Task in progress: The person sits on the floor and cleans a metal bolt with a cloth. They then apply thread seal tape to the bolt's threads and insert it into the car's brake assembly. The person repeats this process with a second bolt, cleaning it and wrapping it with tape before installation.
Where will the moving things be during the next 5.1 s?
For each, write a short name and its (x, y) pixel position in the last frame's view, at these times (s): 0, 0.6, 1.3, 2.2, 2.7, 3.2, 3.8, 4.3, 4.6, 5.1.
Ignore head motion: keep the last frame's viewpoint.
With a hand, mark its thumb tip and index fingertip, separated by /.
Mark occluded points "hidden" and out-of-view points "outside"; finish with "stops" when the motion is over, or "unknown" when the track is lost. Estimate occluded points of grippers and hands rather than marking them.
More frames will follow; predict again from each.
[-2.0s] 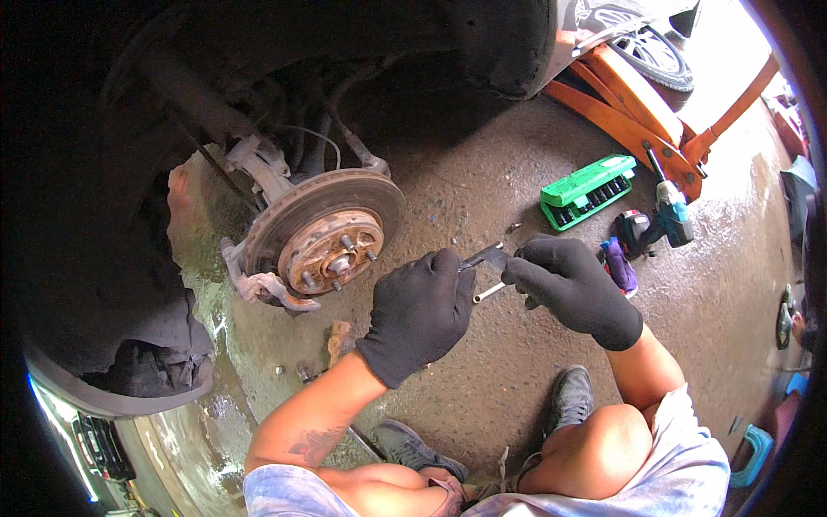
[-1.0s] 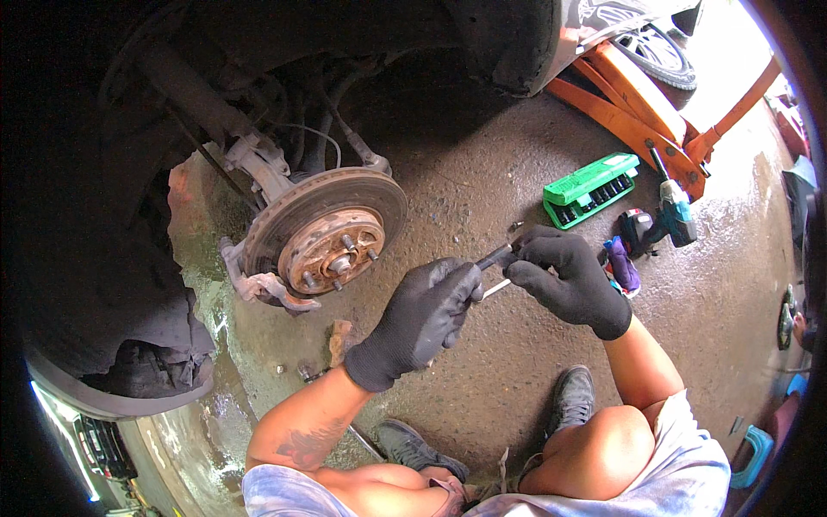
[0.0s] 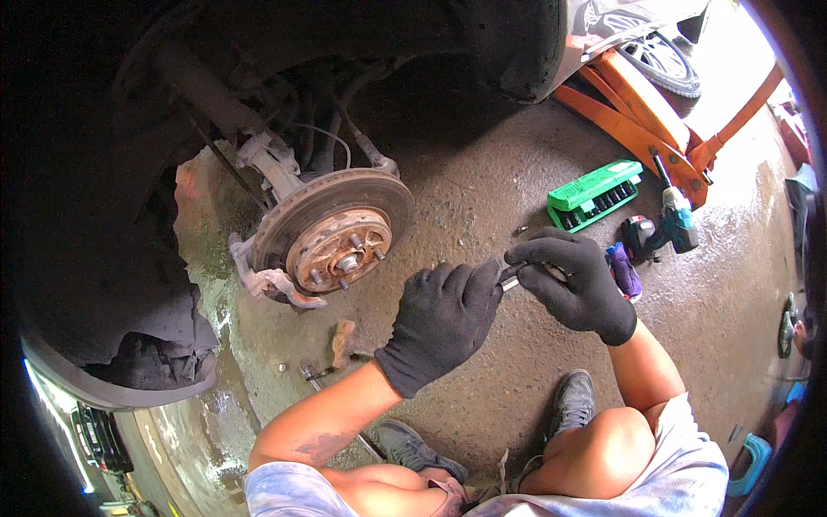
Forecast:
metal guide pin bolt: (508, 273) (485, 263) (494, 283) (502, 295) (507, 303) (492, 276) hidden hidden hidden hidden
roll of black tape: (549, 271) (520, 271) hidden hidden hidden hidden hidden hidden hidden hidden
left hand: (491, 300)/(488, 261) (476, 281)/(466, 273) (480, 293)/(491, 308) (461, 354)/(492, 343) (488, 306)/(491, 343) (493, 286)/(503, 279) (497, 324)/(487, 344) (481, 329)/(479, 344) (475, 339)/(466, 367) (471, 418)/(450, 419)
right hand: (523, 280)/(517, 257) (519, 281)/(512, 282) (505, 291)/(500, 268) (524, 364)/(512, 360) (519, 308)/(503, 297) (511, 284)/(502, 276) (516, 340)/(520, 325) (495, 346)/(501, 320) (503, 378)/(506, 350) (519, 433)/(522, 413)

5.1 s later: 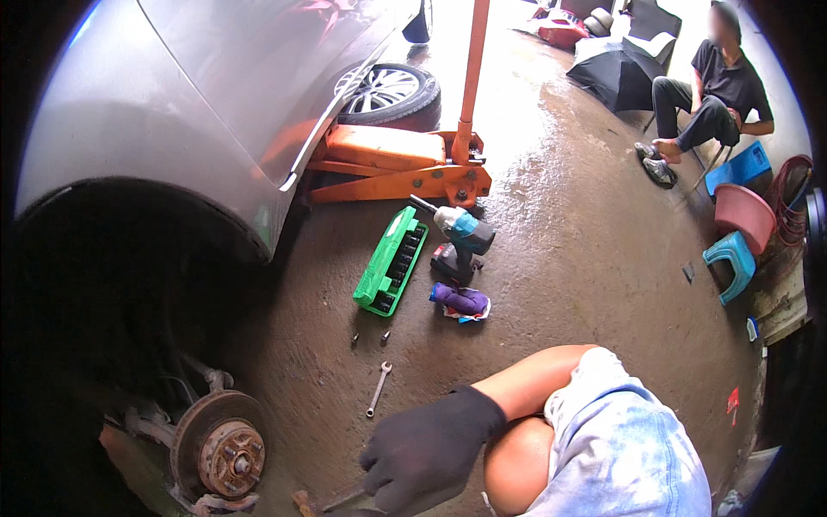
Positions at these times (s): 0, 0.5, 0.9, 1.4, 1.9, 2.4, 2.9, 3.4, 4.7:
metal guide pin bolt: hidden hidden hidden hidden (334, 419) (343, 435) (346, 439) (356, 449) (350, 441)
left hand: outside (278, 503)/outside (278, 459)/(331, 479) (306, 436)/(348, 406) (340, 432)/(336, 409) (349, 444)/(357, 440) (346, 446)/(364, 449) (352, 464)/(364, 461) (360, 444)/(348, 446)
right hand: (406, 516)/(398, 503) (430, 372)/(419, 356) (419, 333)/(406, 306) (383, 401)/(354, 376) (357, 435)/(329, 411) (361, 433)/(338, 430) (362, 444)/(335, 426) (361, 420)/(343, 392) (368, 443)/(343, 423)

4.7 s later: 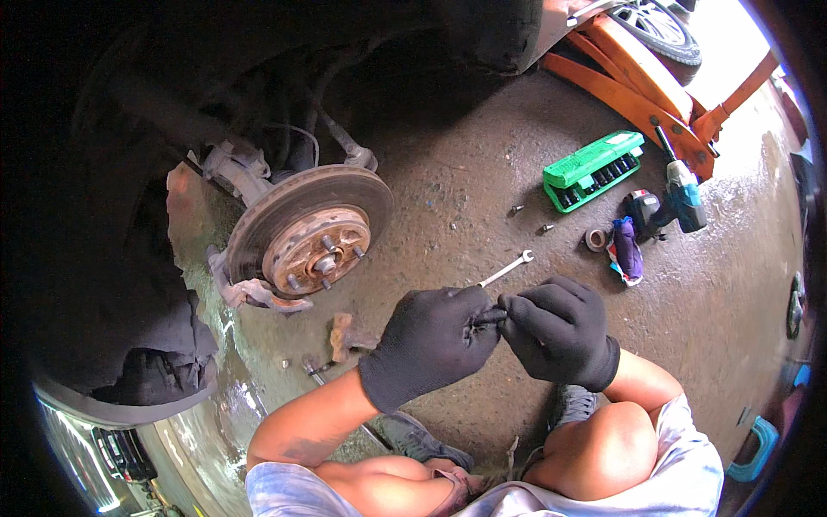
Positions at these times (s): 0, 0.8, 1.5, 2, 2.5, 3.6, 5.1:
metal guide pin bolt: (488, 317) (498, 331) (495, 313) (495, 299) (494, 287) (491, 312) hidden
left hand: (492, 326)/(479, 320) (476, 325)/(503, 272) (475, 318)/(503, 261) (480, 326)/(511, 277) (477, 307)/(478, 240) (486, 293)/(488, 283) (333, 364)/(330, 361)
right hand: (505, 331)/(504, 294) (501, 310)/(494, 343) (516, 307)/(489, 346) (528, 290)/(483, 350) (513, 302)/(493, 319) (501, 342)/(501, 321) (616, 207)/(620, 199)

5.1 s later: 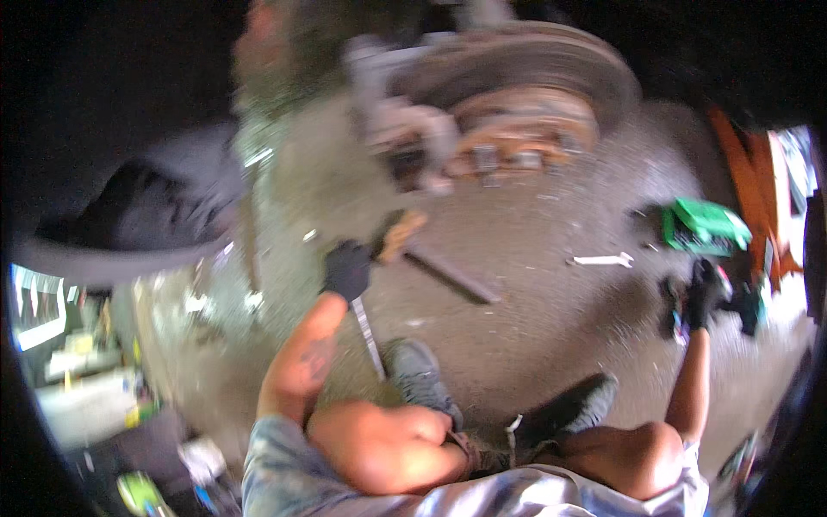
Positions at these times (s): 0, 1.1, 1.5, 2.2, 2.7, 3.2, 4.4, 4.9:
metal guide pin bolt: hidden hidden (623, 351) hidden hidden hidden hidden (629, 323)
purple and blue cloth: (678, 311) (700, 310) (641, 298) (627, 338) (641, 341) (654, 363) (621, 388) (688, 328)
left hand: (363, 263)/(360, 258) (376, 279)/(373, 266) (612, 354)/(623, 328) (631, 337)/(654, 315) (664, 352)/(687, 317) (647, 348)/(651, 324) (602, 388)/(597, 368) (615, 324)/(596, 326)
right hand: (693, 266)/(697, 262) (715, 318)/(709, 304) (678, 312)/(650, 277) (660, 334)/(627, 324) (665, 342)/(642, 319) (625, 328)/(621, 307) (631, 395)/(638, 381) (706, 333)/(696, 316)

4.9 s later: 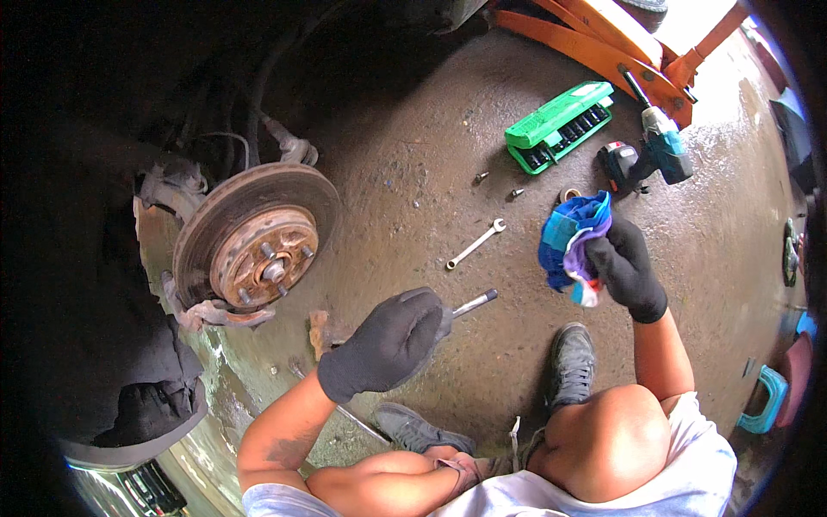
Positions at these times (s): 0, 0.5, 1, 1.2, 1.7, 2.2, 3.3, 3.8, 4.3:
metal guide pin bolt: (470, 305) (485, 304) (473, 316) (468, 322) (454, 335) hidden (434, 329) (448, 332) (415, 284)
purple and blue cloth: (576, 246) (566, 256) (475, 327) (505, 368) (495, 324) (462, 307) (486, 328) (514, 310) (591, 215)
left hand: (444, 320)/(436, 329) (456, 295)/(455, 327) (458, 321)/(445, 309) (457, 358)/(446, 344) (432, 334)/(423, 316) (444, 302)/(442, 294) (415, 317)/(401, 319) (418, 349)/(419, 333) (372, 237)/(389, 277)
right hand: (586, 242)/(569, 232) (549, 285)/(544, 227) (471, 340)/(476, 316) (481, 363)/(479, 353) (494, 324)/(477, 319) (469, 326)/(467, 305) (478, 333)/(476, 306) (481, 306)/(488, 307) (582, 210)/(591, 211)

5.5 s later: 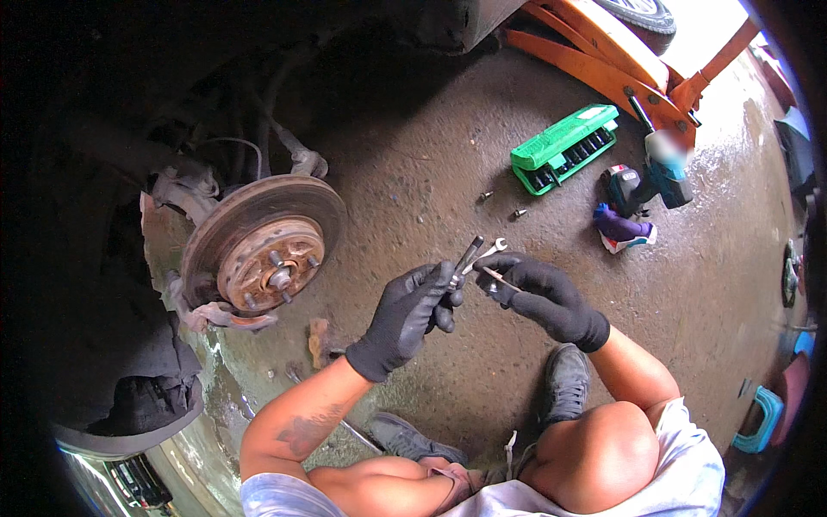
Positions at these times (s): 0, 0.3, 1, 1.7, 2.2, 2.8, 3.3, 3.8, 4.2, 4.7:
metal guide pin bolt: (465, 258) (464, 264) (478, 273) (474, 280) (472, 278) (477, 272) (478, 275) (482, 289) (480, 298) (465, 316)
roll of black tape: (498, 283) (479, 290) (492, 292) (484, 293) (480, 293) (480, 292) (479, 303) (444, 281) (450, 291) (457, 303)
left hand: (443, 265)/(458, 285) (447, 273)/(460, 283) (460, 292)/(467, 296) (484, 311)/(473, 287) (478, 305)/(471, 278) (466, 297)/(467, 278) (460, 298)/(464, 290) (456, 304)/(460, 291) (456, 314)/(459, 302) (459, 327)/(462, 315)
right hand: (508, 298)/(493, 283) (492, 305)/(484, 293) (490, 293)/(479, 264) (491, 282)/(470, 262) (496, 287)/(479, 254) (495, 289)/(478, 259) (492, 296)/(479, 282) (482, 314)/(484, 257) (475, 323)/(475, 296) (479, 318)/(480, 319)

